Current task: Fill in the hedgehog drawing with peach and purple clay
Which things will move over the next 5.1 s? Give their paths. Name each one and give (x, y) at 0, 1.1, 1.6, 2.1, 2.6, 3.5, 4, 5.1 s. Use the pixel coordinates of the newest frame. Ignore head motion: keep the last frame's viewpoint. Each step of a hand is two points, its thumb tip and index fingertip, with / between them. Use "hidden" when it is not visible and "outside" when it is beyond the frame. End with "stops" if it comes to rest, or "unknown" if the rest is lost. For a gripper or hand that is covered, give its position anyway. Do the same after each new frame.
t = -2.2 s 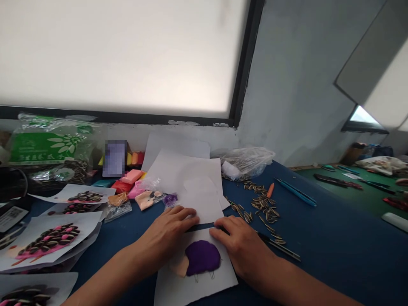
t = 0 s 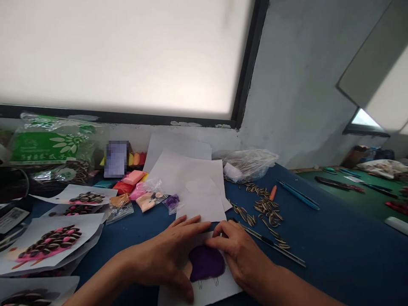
hedgehog drawing with peach and purple clay: (200, 269) (200, 268) (200, 270) (200, 268) (201, 268) (199, 268) (194, 256) (193, 257)
left hand: (193, 299)/(211, 222) outside/(209, 225) outside/(214, 234) (198, 275)/(209, 226) outside/(218, 234) (190, 236)/(189, 240) (185, 225)/(185, 229) (199, 294)/(212, 229)
right hand: (223, 248)/(202, 249) (218, 251)/(196, 244) (233, 250)/(208, 250) (234, 243)/(212, 233) (235, 259)/(226, 267) (231, 242)/(224, 248) (233, 258)/(218, 263) (221, 295)/(210, 256)

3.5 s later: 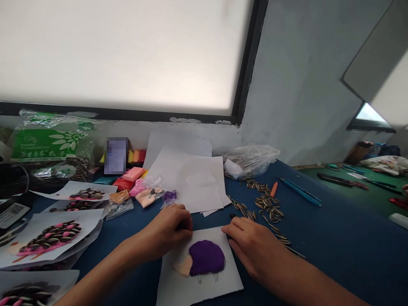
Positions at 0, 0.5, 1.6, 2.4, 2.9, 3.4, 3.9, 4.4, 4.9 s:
hedgehog drawing with peach and purple clay: (199, 263) (194, 251) stops
left hand: (190, 232)/(189, 236) (185, 221)/(185, 225) (199, 289)/(212, 225) (199, 289)/(211, 224) (199, 292)/(213, 224) (197, 289)/(211, 221) (198, 292)/(213, 222) (197, 288)/(213, 222) (200, 285)/(212, 222)
right hand: (231, 238)/(225, 244) (233, 254)/(218, 259) (221, 290)/(210, 252) (233, 271)/(210, 246) (222, 276)/(204, 253) (227, 259)/(203, 244) (214, 262)/(214, 261) (210, 237)/(210, 243) (213, 260)/(211, 255)

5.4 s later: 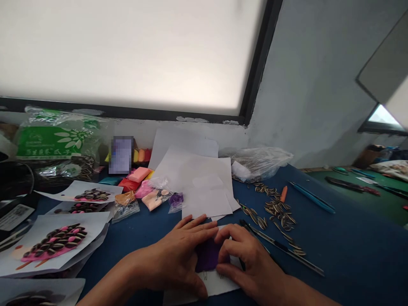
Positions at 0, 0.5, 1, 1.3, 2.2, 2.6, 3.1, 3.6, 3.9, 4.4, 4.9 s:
left hand: (209, 302)/(222, 230) (209, 301)/(223, 227) (208, 297)/(220, 227) (207, 298)/(219, 228) (209, 301)/(219, 228) (209, 303)/(221, 229) (210, 304)/(221, 227) (206, 305)/(217, 223) (205, 302)/(220, 226) (191, 231)/(198, 227) (187, 237)/(192, 233)
right hand: (220, 267)/(223, 270) (217, 265)/(218, 260) (217, 269)/(205, 267) (220, 268)/(208, 263) (230, 264)/(215, 272) (230, 264)/(213, 269) (237, 254)/(213, 248) (233, 258)/(212, 242) (220, 266)/(207, 250) (222, 264)/(210, 250) (237, 234)/(219, 224)

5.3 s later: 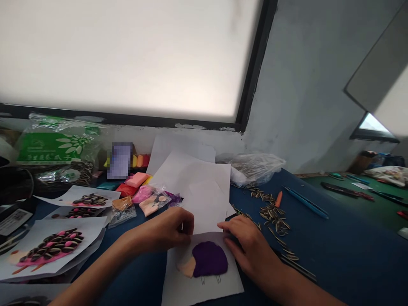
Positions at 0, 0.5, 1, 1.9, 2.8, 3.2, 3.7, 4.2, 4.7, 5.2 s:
hedgehog drawing with peach and purple clay: (202, 266) (201, 282) (203, 282) (197, 278) (197, 280) stops
small blank white paper sheet: (204, 212) (202, 218) (195, 207) stops
left hand: (185, 240)/(188, 240) (196, 243)/(207, 224) (200, 238)/(200, 243) (199, 245)/(197, 252) (198, 265)/(210, 239) outside/(217, 247) outside/(218, 246) outside/(215, 241) outside/(215, 240) outside/(218, 240)
right hand: (228, 235)/(216, 230) (227, 248)/(217, 256) (228, 243)/(219, 252) (231, 243)/(217, 237) (211, 290)/(203, 282) (210, 298)/(201, 276) (210, 303)/(201, 280) (207, 294)/(202, 274) (205, 285)/(198, 264) (207, 276)/(201, 264)

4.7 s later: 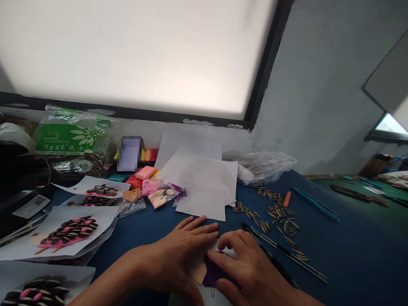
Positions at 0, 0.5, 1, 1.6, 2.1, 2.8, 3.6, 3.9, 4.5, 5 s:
right hand: (215, 278)/(207, 258) (216, 270)/(209, 258) (221, 267)/(211, 256) (220, 278)/(209, 272) (218, 286)/(210, 273) (211, 303)/(204, 284) (212, 292)/(205, 264) (220, 282)/(212, 260) outside/(214, 264) (221, 289)/(213, 256)

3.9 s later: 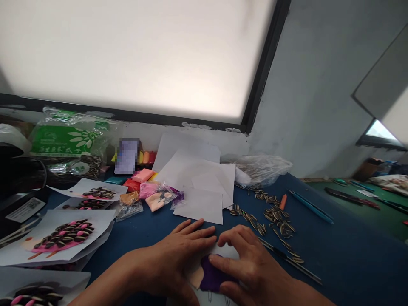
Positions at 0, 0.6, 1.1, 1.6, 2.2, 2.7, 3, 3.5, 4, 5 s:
hedgehog drawing with peach and purple clay: (205, 278) (205, 277) (205, 277) (205, 278) (205, 279) (205, 277) (204, 277) (205, 271) stops
left hand: outside/(223, 240) outside/(219, 239) outside/(221, 241) outside/(221, 240) outside/(221, 239) outside/(216, 236) outside/(218, 238) outside/(210, 231) outside/(208, 232) (192, 305)/(211, 237)
right hand: (217, 285)/(209, 264) outside/(211, 268) (218, 293)/(211, 260) (213, 284)/(206, 263) (216, 291)/(204, 264) (221, 299)/(207, 269) (217, 288)/(207, 260) (224, 267)/(213, 245) (222, 280)/(210, 251) (229, 295)/(211, 262)

